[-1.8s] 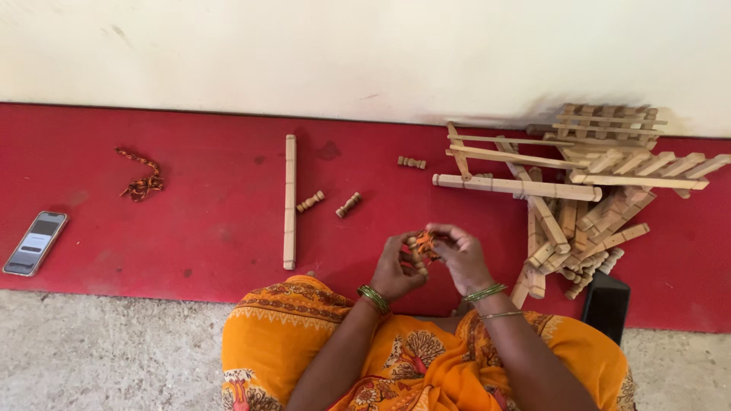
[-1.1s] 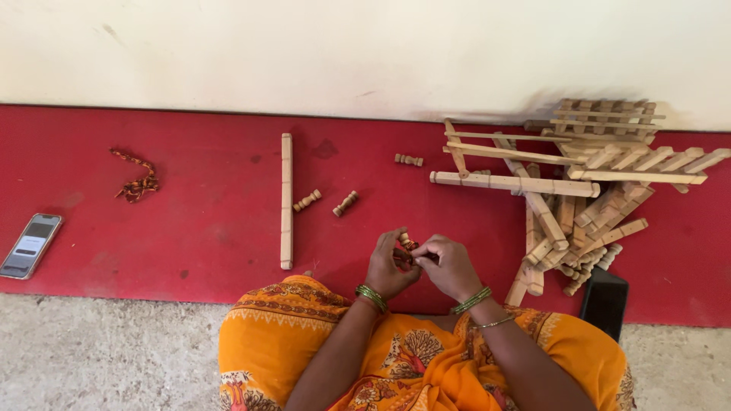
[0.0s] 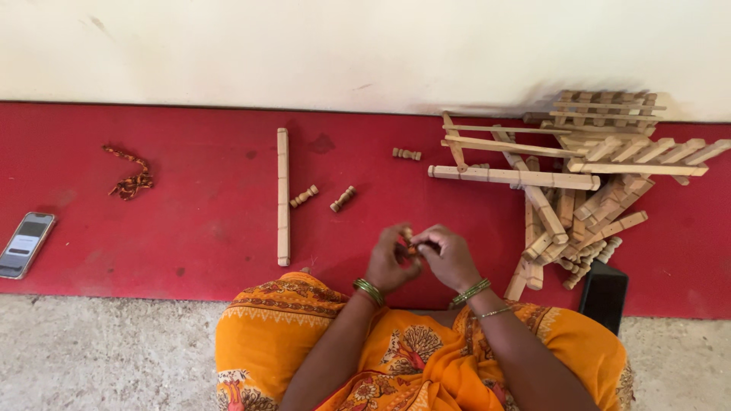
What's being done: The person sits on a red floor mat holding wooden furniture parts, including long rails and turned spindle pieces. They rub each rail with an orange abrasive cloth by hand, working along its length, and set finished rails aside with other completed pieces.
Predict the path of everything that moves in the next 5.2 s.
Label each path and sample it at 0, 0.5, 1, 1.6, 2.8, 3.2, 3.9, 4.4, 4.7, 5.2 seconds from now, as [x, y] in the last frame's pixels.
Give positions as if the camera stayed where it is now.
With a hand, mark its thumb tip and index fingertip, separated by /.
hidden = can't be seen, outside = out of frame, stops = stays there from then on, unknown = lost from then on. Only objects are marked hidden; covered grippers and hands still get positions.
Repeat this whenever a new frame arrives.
orange abrasive cloth wad: [412, 247] [408, 246] [407, 245] [428, 230] [417, 235] [386, 258] [413, 234] [408, 239] [425, 232] [396, 249]
pale turned wooden spindle: [411, 244] [400, 233] [395, 232] [396, 271] [405, 247] [386, 243] [404, 251] [399, 250] [397, 243] [391, 247]
left hand: [420, 259]/[412, 225] [417, 255]/[398, 217] [413, 249]/[389, 212] [393, 238]/[392, 227] [413, 241]/[410, 217] [368, 222]/[395, 223] [381, 225]/[416, 229] [375, 220]/[415, 227] [404, 229]/[405, 220] [362, 221]/[395, 230]
right hand: [420, 246]/[414, 242] [416, 249]/[411, 245] [413, 251]/[408, 246] [428, 228]/[424, 216] [419, 234]/[415, 227] [391, 264]/[389, 260] [418, 234]/[415, 231] [415, 236]/[411, 236] [424, 226]/[422, 222] [400, 251]/[400, 249]

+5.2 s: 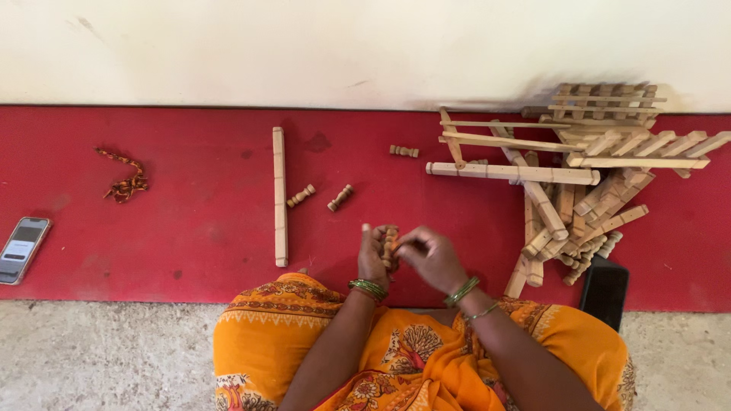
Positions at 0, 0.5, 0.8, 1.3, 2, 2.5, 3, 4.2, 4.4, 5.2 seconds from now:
orange abrasive cloth wad: [395, 247] [398, 245] [403, 240] [401, 242] [410, 233] [410, 232] [408, 236] [402, 241] [402, 242] [410, 236]
pale turned wooden spindle: [389, 245] [391, 251] [394, 252] [393, 254] [395, 251] [398, 254] [394, 253] [390, 249] [394, 253] [315, 226]
left hand: [360, 220]/[394, 227] [360, 219]/[401, 230] [363, 219]/[403, 233] [365, 219]/[405, 234] [397, 227]/[403, 230] [371, 220]/[405, 233] [369, 216]/[400, 233] [353, 217]/[401, 227] [358, 223]/[403, 232] [327, 213]/[314, 214]
right hand: [399, 249]/[399, 247] [400, 248]/[400, 248] [406, 240]/[406, 241] [402, 241]/[404, 244] [413, 233]/[413, 232] [413, 235]/[415, 233] [411, 231]/[412, 233] [393, 254]/[392, 255] [404, 243]/[405, 244] [411, 234]/[411, 230]

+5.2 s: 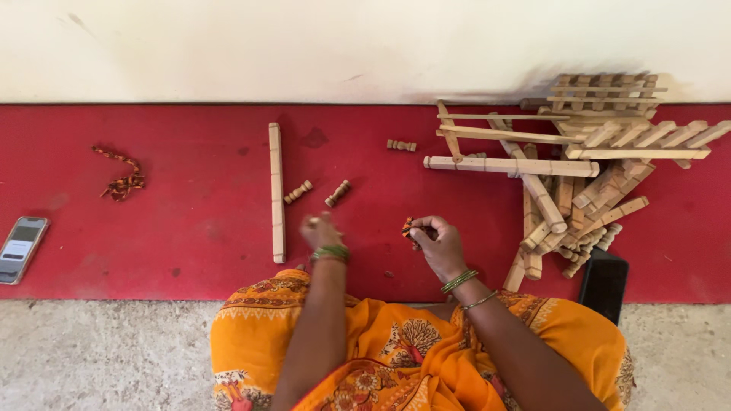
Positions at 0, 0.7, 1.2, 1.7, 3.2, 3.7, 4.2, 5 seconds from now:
orange abrasive cloth wad: [409, 231] [403, 239] [418, 228] [424, 229] [424, 233] [421, 234] [408, 239] [387, 250]
darker turned wooden spindle: [337, 193] [340, 195] [413, 222] [412, 230] [410, 235] [408, 237] [391, 238] [378, 241]
long grooved wooden rail: [276, 193] [276, 193] [276, 193] [276, 193] [38, 200] [295, 200] [299, 208] [299, 208]
red and orange twisted cord: [122, 177] [122, 177] [122, 177] [122, 177] [64, 198] [53, 201] stops
left hand: [325, 209]/[312, 210] [348, 220]/[344, 195] [414, 233]/[409, 206] [316, 233]/[324, 225] [53, 255]/[28, 245] [273, 241]/[268, 222] [395, 232]/[391, 214] [358, 224]/[382, 232]
right hand: [410, 228]/[410, 224] [403, 237]/[403, 233] [416, 224]/[417, 220] [408, 225]/[416, 223] [407, 234]/[414, 231] [403, 235]/[410, 231] [393, 239]/[395, 236] [382, 252]/[381, 253]

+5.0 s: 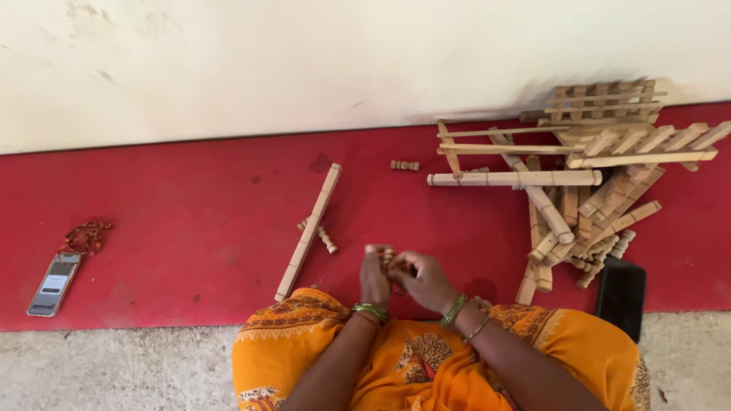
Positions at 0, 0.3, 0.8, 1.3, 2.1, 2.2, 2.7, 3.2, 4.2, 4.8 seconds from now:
orange abrasive cloth wad: [399, 268] [398, 272] [401, 275] [400, 274] [435, 240] [431, 237] [398, 272] [398, 271] [411, 255] [417, 248]
darker turned wooden spindle: [387, 259] [384, 259] [387, 258] [388, 256] [406, 262] [402, 262] [388, 261] [390, 262] [396, 266] [401, 266]
left hand: [368, 243]/[392, 250] [363, 240]/[388, 245] [362, 240]/[390, 244] [366, 240]/[393, 244] [414, 250]/[411, 246] [405, 247]/[406, 244] [389, 239]/[392, 238] [367, 235]/[398, 245] [370, 235]/[405, 250] [373, 235]/[407, 253]
right hand: [393, 270]/[393, 271] [390, 280]/[389, 280] [388, 280]/[387, 279] [391, 279]/[388, 277] [429, 229]/[428, 232] [434, 228]/[428, 227] [393, 278]/[391, 275] [397, 271]/[395, 272] [408, 258]/[405, 254] [414, 250]/[412, 247]

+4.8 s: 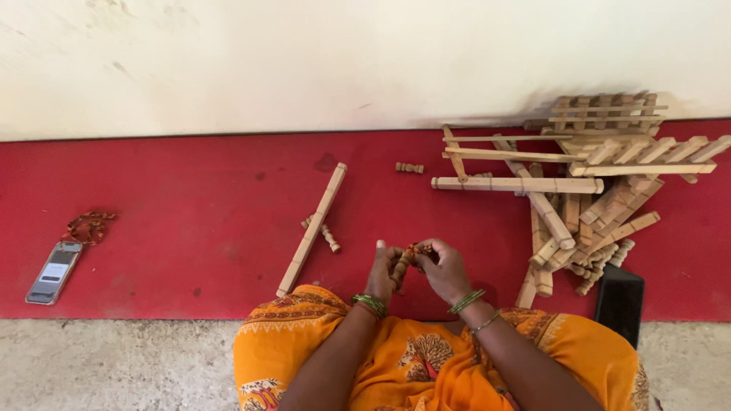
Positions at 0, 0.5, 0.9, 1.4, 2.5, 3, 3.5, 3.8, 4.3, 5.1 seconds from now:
orange abrasive cloth wad: [418, 251] [405, 263] [416, 252] [419, 249] [410, 251] [409, 255] [406, 261] [411, 255] [424, 248] [415, 257]
darker turned wooden spindle: [401, 268] [395, 269] [400, 268] [401, 269] [394, 265] [396, 267] [394, 264] [396, 266] [316, 252] [294, 235]
long grooved wooden rail: [312, 229] [312, 229] [312, 229] [312, 229] [312, 229] [312, 229] [312, 229] [312, 229] [312, 229] [288, 217]
left hand: [375, 236]/[408, 255] [370, 235]/[402, 251] [375, 235]/[405, 254] [375, 235]/[407, 252] [376, 235]/[403, 247] [370, 235]/[404, 248] [367, 236]/[402, 248] [374, 232]/[406, 249] [346, 250]/[314, 238] [320, 248]/[294, 224]
right hand: [415, 252]/[413, 250] [405, 268]/[402, 267] [413, 252]/[410, 249] [416, 250]/[414, 248] [409, 257]/[407, 254] [411, 258]/[410, 260] [405, 265]/[404, 266] [412, 253]/[410, 253] [417, 243]/[417, 241] [411, 255]/[411, 255]

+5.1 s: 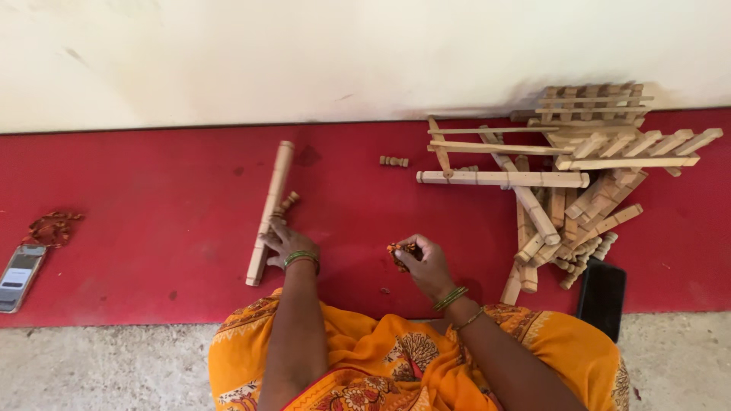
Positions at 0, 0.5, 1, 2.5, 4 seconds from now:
orange abrasive cloth wad: [401, 251] [384, 299] hidden [383, 262] [370, 266]
darker turned wooden spindle: [275, 233] [260, 222] stops
long grooved wooden rail: [270, 213] [244, 211] stops
long grooved wooden rail: [503, 179] [503, 179] [509, 183] [397, 197] [384, 193]
left hand: [305, 244]/[277, 219] [397, 221]/[394, 190] [430, 212]/[433, 187] [378, 246]/[386, 231] [369, 242]/[380, 229]
right hand: [397, 249]/[397, 249] [390, 306]/[386, 302] [366, 315]/[368, 306] [389, 273]/[379, 267] [377, 277]/[375, 278]

